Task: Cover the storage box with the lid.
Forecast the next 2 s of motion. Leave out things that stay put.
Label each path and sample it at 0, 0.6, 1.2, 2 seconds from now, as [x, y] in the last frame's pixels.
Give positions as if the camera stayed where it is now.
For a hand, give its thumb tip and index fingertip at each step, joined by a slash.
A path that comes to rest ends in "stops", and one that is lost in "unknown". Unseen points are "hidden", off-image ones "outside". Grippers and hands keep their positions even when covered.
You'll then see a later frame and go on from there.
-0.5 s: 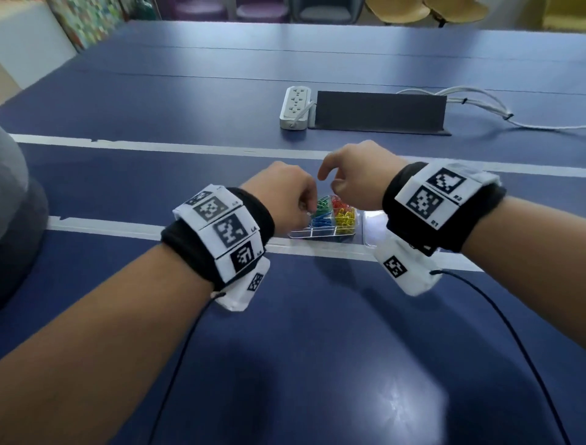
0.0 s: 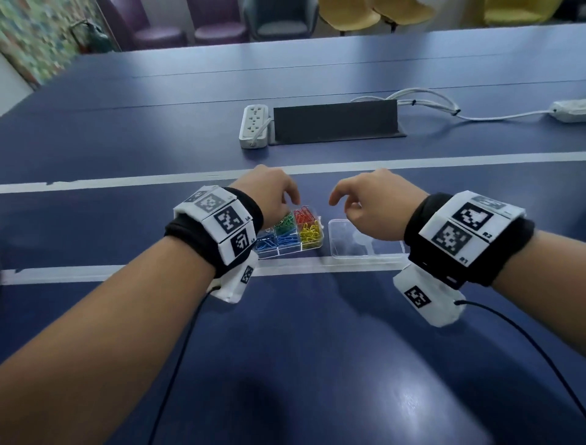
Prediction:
clear plastic lid: [365, 240] [366, 237] [285, 228] [284, 229]
left hand: [290, 203]/[301, 199] [260, 270]/[250, 211] [261, 257]/[255, 215] [266, 259]/[259, 210]
right hand: [350, 202]/[327, 203] [382, 266]/[359, 211] [301, 250]/[283, 205] [298, 253]/[281, 208]

